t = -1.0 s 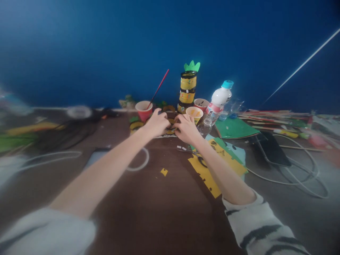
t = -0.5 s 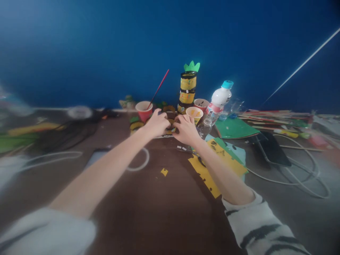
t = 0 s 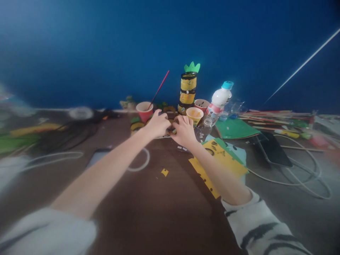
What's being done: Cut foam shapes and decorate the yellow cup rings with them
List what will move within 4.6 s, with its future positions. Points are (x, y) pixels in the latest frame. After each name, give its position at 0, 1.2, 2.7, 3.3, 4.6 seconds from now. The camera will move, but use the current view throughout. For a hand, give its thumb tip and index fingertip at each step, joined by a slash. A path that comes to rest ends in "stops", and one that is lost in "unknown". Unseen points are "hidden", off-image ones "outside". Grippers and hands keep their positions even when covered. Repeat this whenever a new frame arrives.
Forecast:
left hand: (169, 130)/(167, 130) (166, 130)/(168, 130) (166, 130)/(168, 130) (165, 130)/(168, 129) (166, 150)/(168, 147)
right hand: (171, 131)/(173, 130) (177, 131)/(174, 128) (175, 130)/(173, 130) (177, 130)/(172, 129) (201, 143)/(200, 143)

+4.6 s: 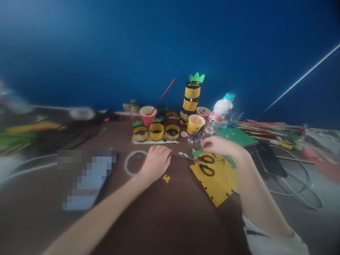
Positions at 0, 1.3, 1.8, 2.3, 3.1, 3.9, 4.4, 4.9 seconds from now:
green foam sheet with cut-out edges: (198, 153) (198, 153) (198, 153) (204, 152) (213, 150) (218, 147) (208, 133) (179, 133)
black-handled scissors: (200, 161) (200, 161) (200, 161) (200, 161) (220, 174) (221, 179) (230, 179) (219, 162)
left hand: (169, 156)/(172, 153) (151, 166)/(145, 167) (164, 157)/(158, 159) (197, 156)/(199, 153) (200, 153)/(198, 155) (202, 139)/(200, 144) (179, 120)/(181, 121) (154, 118)/(154, 118)
right hand: (204, 150)/(202, 150) (204, 157)/(202, 158) (203, 163)/(200, 159) (205, 164)/(202, 163) (221, 176)/(215, 167) (227, 179)/(221, 171) (242, 178)/(232, 171) unknown

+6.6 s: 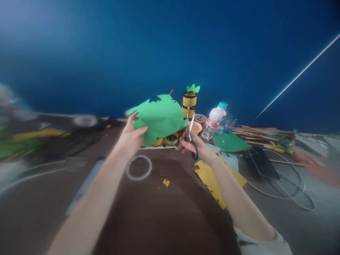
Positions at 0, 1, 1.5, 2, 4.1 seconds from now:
black-handled scissors: (190, 137) (182, 142) (182, 141) (183, 141) (183, 152)
right hand: (182, 142)/(184, 138) (173, 146)/(172, 144) (174, 145)/(173, 144) (174, 144)/(176, 147) (179, 161)/(179, 164)

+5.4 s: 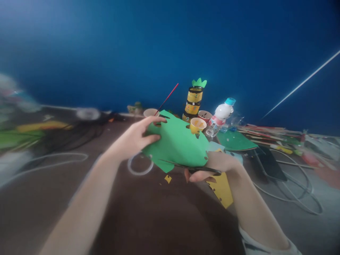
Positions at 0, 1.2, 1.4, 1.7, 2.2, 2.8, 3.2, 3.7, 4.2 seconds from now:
green foam sheet with cut-out edges: (178, 142) (184, 149) (183, 143) (174, 124) (171, 121) (170, 121) (172, 123) (173, 124) (174, 129)
black-handled scissors: (192, 169) hidden hidden (195, 157) (191, 148) (191, 145) (191, 141) (191, 145) (190, 150)
left hand: (160, 136)/(165, 121) (165, 141)/(172, 128) (163, 137)/(168, 123) (156, 126)/(154, 114) (159, 125)/(154, 113) (160, 124)/(152, 116) (161, 123)/(152, 115) (160, 124)/(153, 115) (162, 126)/(156, 117)

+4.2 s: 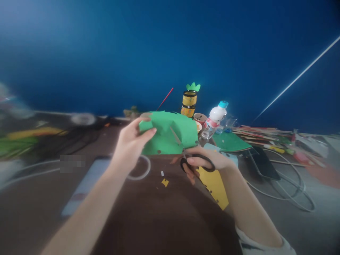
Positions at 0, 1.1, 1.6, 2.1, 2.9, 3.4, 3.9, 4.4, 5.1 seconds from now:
green foam sheet with cut-out edges: (169, 133) (170, 130) (168, 124) (168, 124) (176, 125) (172, 133) (175, 136) (172, 135) (160, 135)
left hand: (156, 130)/(151, 122) (145, 117)/(154, 120) (174, 137)/(177, 136) (173, 138)/(176, 137) (171, 140)/(173, 143) (173, 144)/(172, 151) (170, 146)/(167, 155) (171, 141)/(174, 140) (164, 141)/(165, 140)
right hand: (187, 159)/(177, 167) (182, 156)/(179, 160) (173, 156)/(174, 157) (175, 156)/(176, 160) (178, 162)/(177, 165) (180, 159)/(172, 160) (177, 165)/(176, 168) (175, 161)/(175, 165) (182, 165)/(167, 165)

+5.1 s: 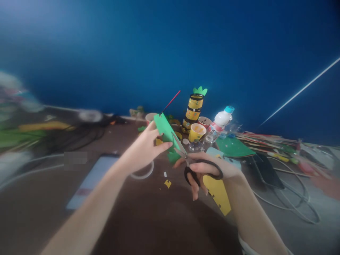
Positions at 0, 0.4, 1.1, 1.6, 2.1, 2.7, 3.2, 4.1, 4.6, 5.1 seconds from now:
green foam sheet with cut-out edges: (169, 136) (172, 134) (177, 131) (187, 133) (193, 132) (205, 134) (210, 139) (210, 139) (209, 132) (176, 131)
black-handled scissors: (188, 159) (186, 156) (185, 155) (183, 158) (185, 157) (187, 155) (187, 154) (188, 155) (189, 154) (192, 153)
left hand: (173, 142)/(173, 141) (172, 140)/(172, 136) (175, 143)/(175, 125) (174, 150)/(177, 128) (175, 150)/(179, 130) (174, 146)/(177, 126) (175, 144)/(176, 126) (175, 144)/(172, 127) (175, 143)/(174, 146) (187, 148)/(187, 142)
right hand: (190, 167)/(174, 166) (185, 166)/(172, 156) (184, 164)/(176, 167) (180, 170)/(173, 168) (180, 166)/(178, 169) (182, 163)/(180, 166) (183, 165)/(185, 171) (185, 165)/(189, 173) (185, 164)/(187, 170) (189, 165)/(187, 170)

